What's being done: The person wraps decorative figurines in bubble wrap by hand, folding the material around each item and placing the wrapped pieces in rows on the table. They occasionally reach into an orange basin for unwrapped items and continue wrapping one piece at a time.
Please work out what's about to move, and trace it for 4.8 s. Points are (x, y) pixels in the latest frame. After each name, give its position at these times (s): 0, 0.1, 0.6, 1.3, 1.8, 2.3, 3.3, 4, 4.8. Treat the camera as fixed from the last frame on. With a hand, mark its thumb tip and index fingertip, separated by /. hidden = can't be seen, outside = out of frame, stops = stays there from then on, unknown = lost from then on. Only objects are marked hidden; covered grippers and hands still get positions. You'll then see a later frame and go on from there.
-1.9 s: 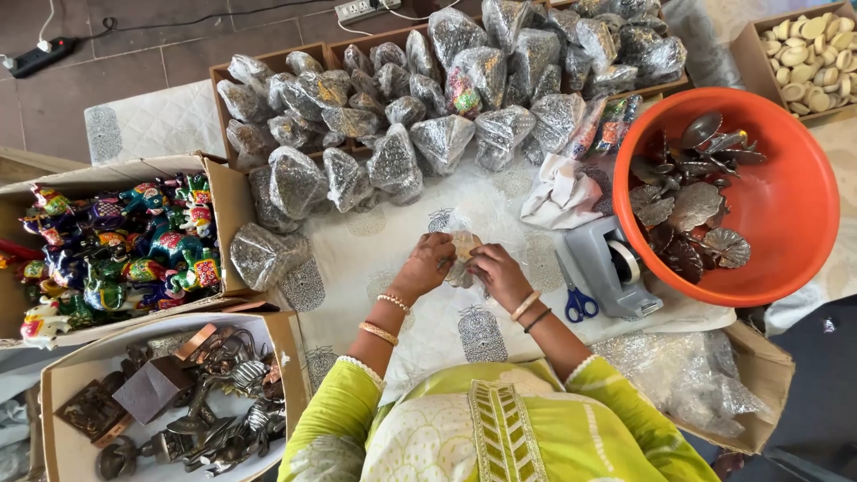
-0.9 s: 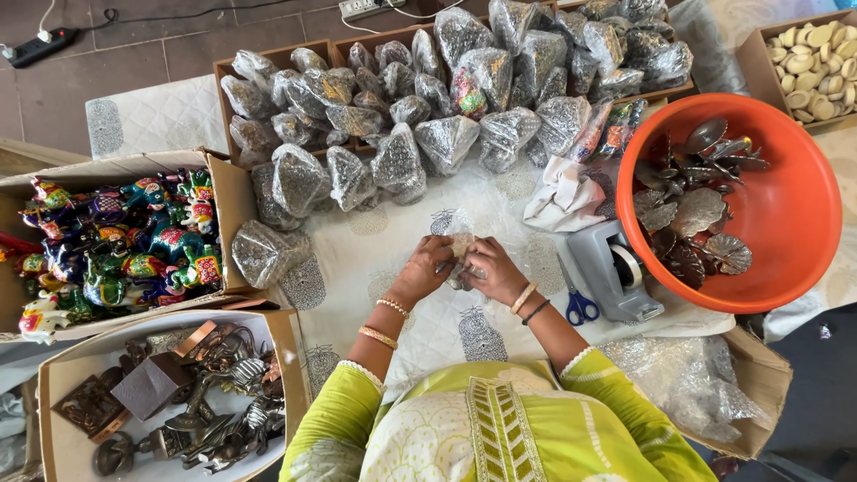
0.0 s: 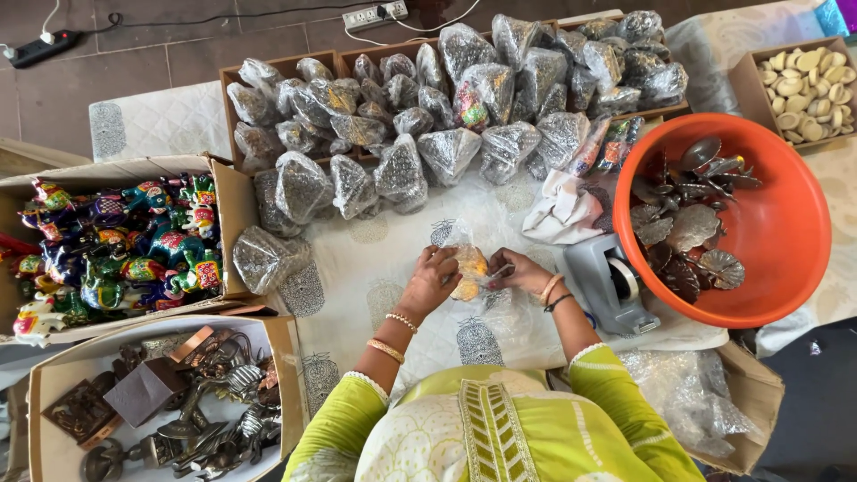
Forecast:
left hand: (459, 275)/(455, 272) (459, 276)/(456, 271) (461, 277)/(458, 269) (461, 273)/(461, 263) (462, 270)/(468, 253) (463, 273)/(470, 263) (460, 282)/(468, 269) stops
right hand: (491, 289)/(490, 269) (494, 279)/(493, 264) (460, 240)/(460, 222) (476, 280)/(470, 267) (467, 262)/(475, 252) (478, 259)/(482, 250) (500, 256)/(510, 235) (477, 268)/(489, 253) (478, 303)/(471, 284)

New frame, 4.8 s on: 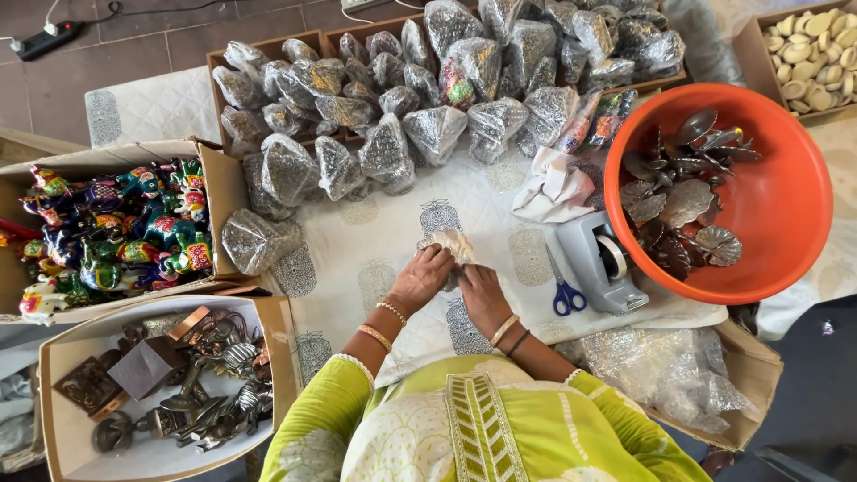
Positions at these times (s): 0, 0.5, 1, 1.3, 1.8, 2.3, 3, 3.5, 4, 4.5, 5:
right hand: (465, 288)/(458, 269) (469, 317)/(448, 298) (501, 300)/(500, 292) (552, 267)/(551, 257) (633, 290)/(633, 282) (626, 291)/(631, 289) (633, 311)/(633, 308) (514, 302)/(517, 296) (463, 259)/(462, 261) (457, 257)/(465, 254) (462, 266)/(466, 252)

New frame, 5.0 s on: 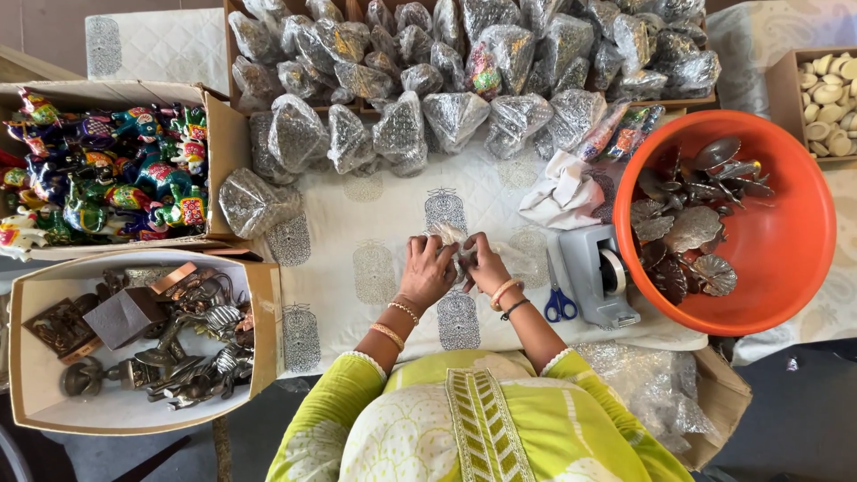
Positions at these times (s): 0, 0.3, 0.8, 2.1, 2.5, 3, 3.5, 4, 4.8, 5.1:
right hand: (462, 260)/(469, 248) (472, 265)/(466, 247) (456, 254)/(457, 236) (621, 292)/(627, 289) (639, 319)/(640, 311) (635, 318)/(638, 317) (626, 331)/(635, 329) (624, 333)/(625, 332) (503, 294)/(504, 294) (464, 239)/(467, 237)

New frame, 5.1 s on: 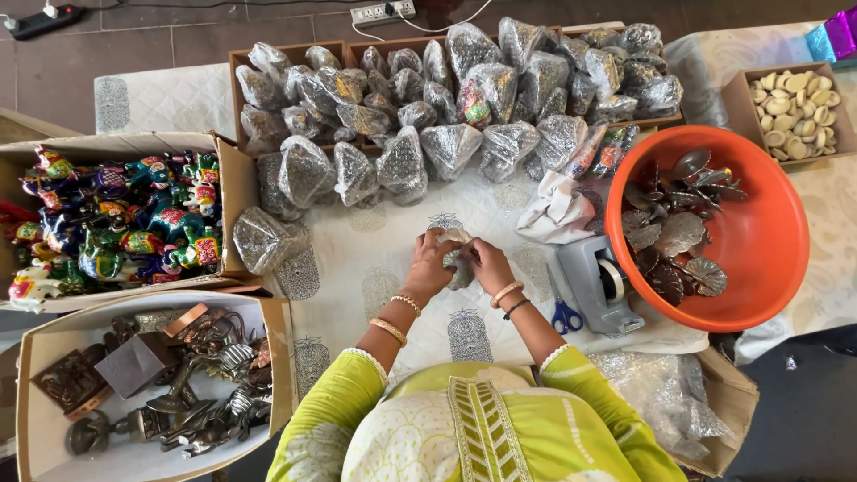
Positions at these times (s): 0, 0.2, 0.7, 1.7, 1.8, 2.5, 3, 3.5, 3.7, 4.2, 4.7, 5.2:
small figurine in bubble wrap: (457, 256) (455, 255) (457, 257) (462, 259) (465, 262) (468, 267) (466, 297) (466, 297) (468, 301) (463, 305) stops
left hand: (453, 271)/(460, 246) (454, 271)/(460, 245) (454, 273)/(461, 247) (448, 269)/(455, 234) (448, 271)/(453, 229) (461, 289)/(438, 244) (465, 271)/(459, 252) (470, 259)/(467, 257) (470, 260)/(470, 256) (471, 274)/(466, 263) stops
right hand: (466, 253)/(469, 251) (460, 254)/(465, 251) (456, 256)/(471, 243) (503, 265)/(520, 238) (493, 286)/(511, 246) (491, 271)/(496, 253) (484, 272)/(482, 257) (487, 268)/(488, 251) (484, 268)/(484, 253) (476, 264)/(485, 258) (472, 274)/(473, 265) (478, 273)/(483, 260)

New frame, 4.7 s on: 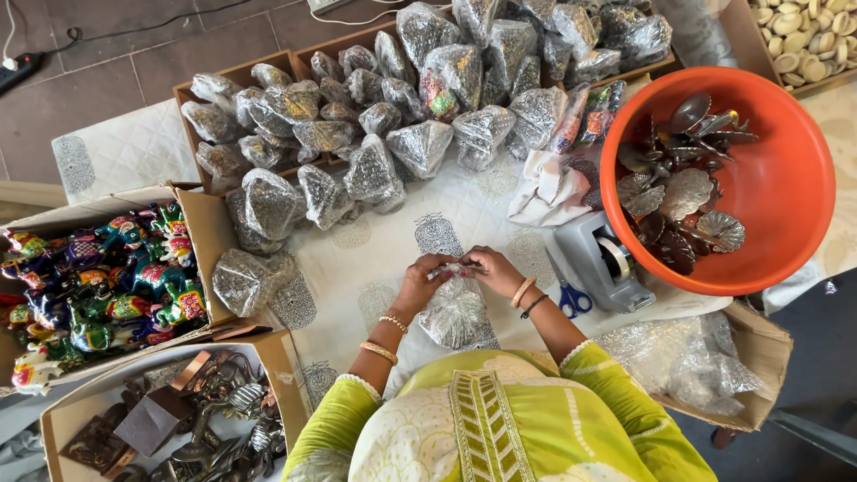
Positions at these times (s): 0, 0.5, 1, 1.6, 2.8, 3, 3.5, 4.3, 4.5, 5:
right hand: (460, 273)/(461, 263) (466, 272)/(469, 257) (466, 269)/(464, 263) (665, 289)/(663, 283) (650, 310)/(657, 307) (643, 307)/(642, 305) (531, 288)/(527, 286) (451, 258)/(449, 259) stops

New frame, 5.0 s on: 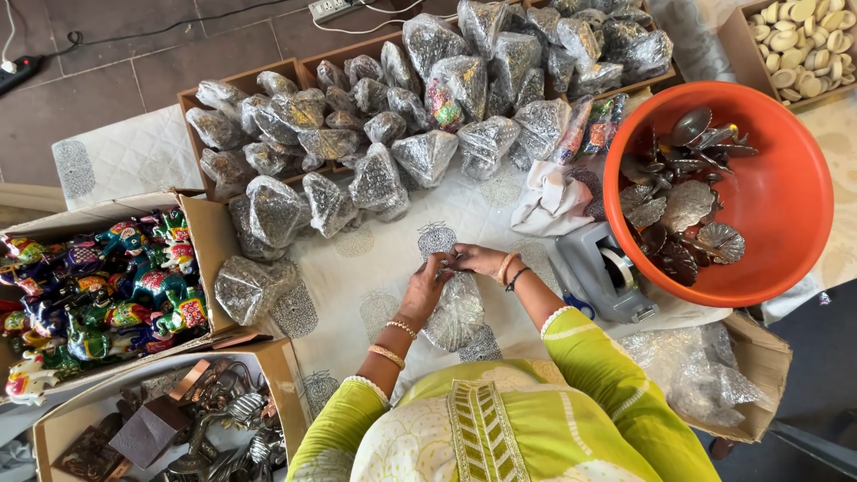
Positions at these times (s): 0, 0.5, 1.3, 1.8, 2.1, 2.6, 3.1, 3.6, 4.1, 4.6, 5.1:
small figurine in bubble wrap: (453, 309) (455, 309) (457, 311) (456, 312) (456, 308) (432, 273) (423, 263) (423, 263) (408, 262) (323, 274) (334, 269)
left hand: (451, 273)/(445, 258) (451, 272)/(451, 258) (449, 272)/(449, 268) (449, 272)/(445, 269) (445, 265)/(443, 264) (415, 258)/(422, 260) (390, 267)/(389, 270) (445, 279)/(408, 223) (430, 280)/(407, 254) (352, 289)/(316, 266) (360, 282)/(319, 267)
right hand: (451, 266)/(450, 264) (454, 265)/(452, 264) (461, 274)/(464, 271) (463, 271)/(457, 268) (460, 265)/(458, 265) (478, 245)/(460, 242) (459, 274)/(451, 262) (477, 301)/(472, 282) stops

